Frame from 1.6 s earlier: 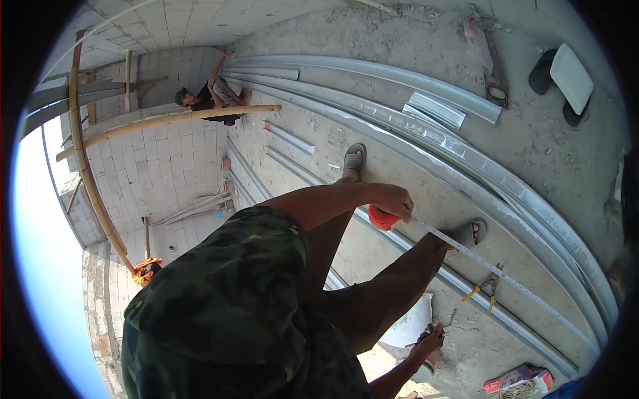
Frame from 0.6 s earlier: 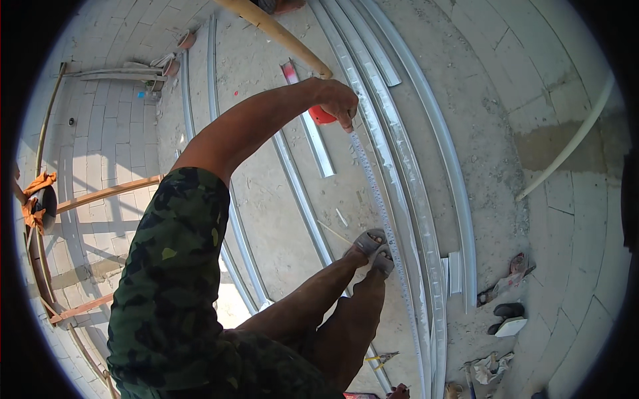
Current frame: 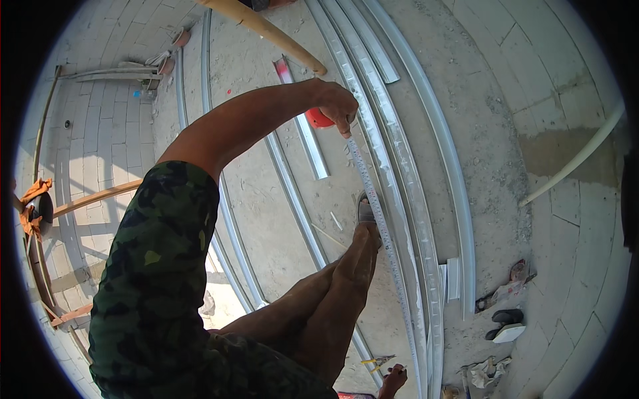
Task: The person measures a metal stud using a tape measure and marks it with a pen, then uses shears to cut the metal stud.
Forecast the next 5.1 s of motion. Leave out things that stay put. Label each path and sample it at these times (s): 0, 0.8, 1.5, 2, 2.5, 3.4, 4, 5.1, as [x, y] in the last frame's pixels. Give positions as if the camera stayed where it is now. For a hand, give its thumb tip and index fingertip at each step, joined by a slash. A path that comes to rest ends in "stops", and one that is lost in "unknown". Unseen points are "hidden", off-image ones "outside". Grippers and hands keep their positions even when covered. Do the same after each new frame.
red tape measure: [319, 118] [332, 124] [348, 132] [350, 136] [352, 134] [348, 118] stops
black marker pen: hidden [348, 364] [353, 316] [341, 320] [384, 233] [388, 174] [380, 161] [376, 160]
left hand: [346, 137]/[335, 124] [352, 141]/[342, 132] [364, 142]/[358, 139] [366, 143]/[363, 141] [366, 144]/[364, 142] [363, 124]/[361, 119] stops
right hand: [400, 365]/[394, 367] [354, 353]/[349, 355] [355, 310]/[349, 311] [345, 312]/[339, 313] [390, 224]/[392, 227] [393, 163]/[392, 164] [390, 158]/[383, 161] [387, 159]/[375, 157]

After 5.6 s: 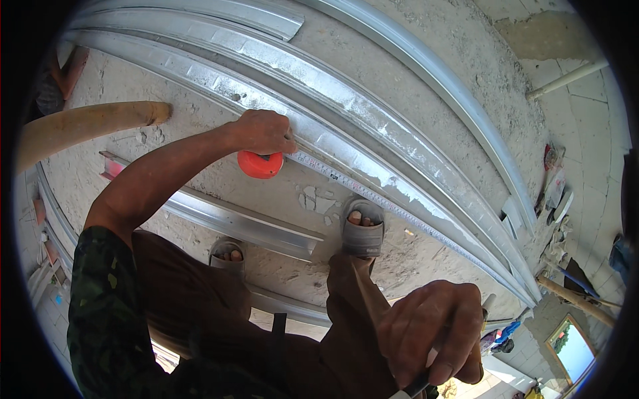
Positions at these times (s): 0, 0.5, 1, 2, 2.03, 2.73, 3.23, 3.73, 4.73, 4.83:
red tape measure: [260, 163] [258, 166] [261, 165] [266, 166] [266, 167] [267, 167] [265, 168] [273, 140] [280, 136] [281, 136]
black marker pen: [424, 377] [427, 346] [418, 378] [357, 177] [356, 177] [352, 175] [366, 173] [394, 172] [372, 155] [370, 153]
left hand: [292, 151]/[279, 145] [287, 153]/[278, 147] [289, 154]/[283, 143] [290, 154]/[284, 145] [290, 154]/[284, 145] [291, 154]/[285, 145] [290, 154]/[284, 146] [307, 127]/[289, 121] [311, 121]/[291, 114] [311, 120]/[292, 113]
right hand: [490, 365]/[436, 379] [486, 351]/[431, 372] [484, 354]/[433, 379] [340, 176]/[342, 169] [339, 177]/[341, 169] [334, 175]/[337, 169] [348, 168]/[352, 163] [380, 166]/[386, 159] [354, 154]/[360, 145] [352, 152]/[358, 143]

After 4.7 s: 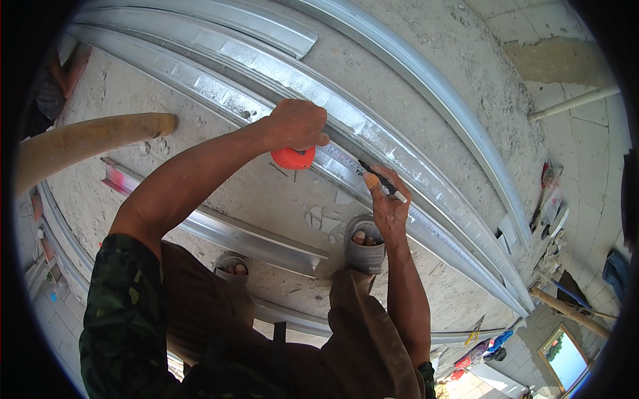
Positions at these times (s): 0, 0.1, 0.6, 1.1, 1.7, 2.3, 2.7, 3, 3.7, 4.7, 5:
red tape measure: [293, 156] [293, 156] [293, 156] [295, 157] [285, 164] [284, 165] [281, 164] [271, 170] [274, 207] [282, 214] [285, 220]
black marker pen: [382, 181] [381, 179] [378, 177] [378, 175] [376, 179] [377, 175] [397, 178] [405, 197] [409, 252] [412, 259] [419, 270]
left hand: [324, 143]/[305, 133] [325, 142]/[305, 133] [324, 142]/[305, 134] [325, 144]/[306, 135] [317, 157]/[296, 145] [316, 158]/[295, 145] [313, 159]/[293, 149] [306, 175]/[290, 169] [311, 213]/[295, 210] [315, 217]/[304, 211] [322, 227]/[305, 221]
right hand: [366, 178]/[371, 170] [364, 177]/[369, 168] [362, 174]/[366, 165] [362, 173]/[367, 164] [361, 177]/[366, 168] [363, 173]/[368, 164] [381, 172]/[386, 165] [391, 190]/[395, 182] [404, 241]/[411, 234] [409, 257]/[417, 250] [413, 258]/[421, 253]

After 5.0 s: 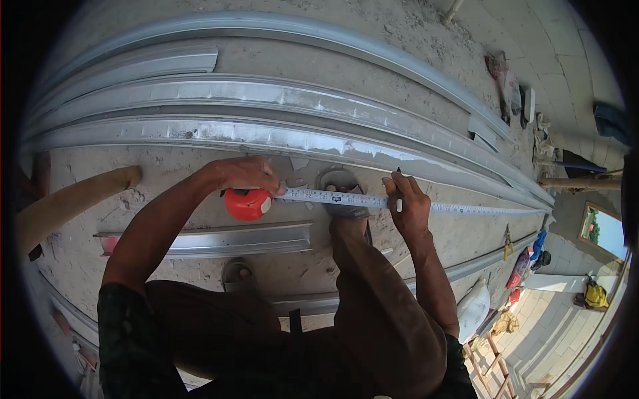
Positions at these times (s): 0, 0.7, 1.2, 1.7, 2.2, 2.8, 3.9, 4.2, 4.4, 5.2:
red tape measure: [247, 202] [222, 191] [219, 200] [220, 206] [233, 216] [339, 215] [366, 220] [336, 215] [280, 211] [214, 222]
black marker pen: [398, 192] [424, 182] [418, 185] [417, 185] [408, 198] [446, 199] [441, 208] [419, 209] [410, 207] [405, 200]
left hand: [279, 193]/[267, 197] [245, 188]/[250, 188] [238, 196]/[240, 197] [244, 207]/[249, 195] [251, 223]/[262, 201] [363, 214]/[365, 208] [390, 220]/[386, 222] [363, 217]/[360, 217] [307, 211]/[309, 212] [242, 218]/[249, 212]
right hand: [386, 183]/[390, 175] [414, 174]/[418, 168] [407, 176]/[411, 170] [406, 177]/[410, 170] [397, 190]/[401, 182] [438, 188]/[445, 186] [436, 199]/[443, 202] [413, 204]/[421, 199] [402, 207]/[412, 194] [392, 192]/[401, 182]

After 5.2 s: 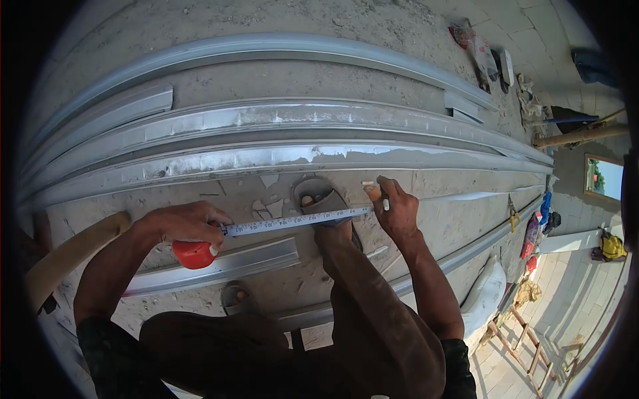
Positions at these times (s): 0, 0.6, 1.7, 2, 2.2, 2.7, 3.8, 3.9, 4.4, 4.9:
red tape measure: [195, 252] [202, 271] [201, 263] [198, 257] [204, 258] [171, 265] [186, 256] [201, 250] [205, 253] [210, 277]
black marker pen: [384, 198] [376, 194] [345, 174] [350, 183] [340, 180] [339, 178] [340, 174] [344, 177] [351, 162] [374, 143]
left hand: [218, 245]/[227, 237] [227, 264]/[239, 246] [217, 256]/[228, 235] [219, 249]/[228, 226] [220, 251]/[228, 226] [192, 253]/[201, 233] [205, 252]/[217, 225] [222, 247]/[234, 222] [218, 249]/[232, 223] [222, 269]/[242, 239]
right hand: [370, 192]/[377, 180] [354, 189]/[359, 175] [325, 176]/[333, 167] [324, 181]/[334, 174] [317, 183]/[326, 176] [326, 175]/[334, 169] [328, 173]/[337, 167] [331, 179]/[339, 172] [337, 159]/[351, 157] [342, 141]/[351, 134]

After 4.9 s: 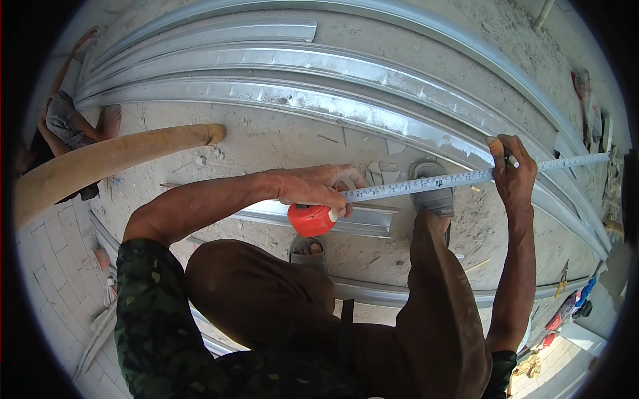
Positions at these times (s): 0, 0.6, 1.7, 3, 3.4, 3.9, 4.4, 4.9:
red tape measure: [312, 218] [325, 218] [234, 197] [260, 202] [251, 192] [183, 198] hidden hidden
black marker pen: [510, 158] [430, 165] [533, 262] [512, 260] [504, 307] [494, 337] [512, 303] [532, 297]
left hand: [334, 216]/[357, 193] [354, 211]/[368, 195] [242, 173]/[241, 175] [261, 175]/[268, 164] [252, 169]/[258, 166] [210, 189]/[210, 197] [208, 194]/[207, 192] [163, 184]/[155, 175]
right hand: [486, 143]/[493, 141] [426, 161]/[430, 152] [535, 245]/[530, 239] [514, 252]/[506, 249] [508, 297]/[501, 294] [505, 327]/[499, 322] [515, 290]/[510, 291] [533, 293]/[528, 295]

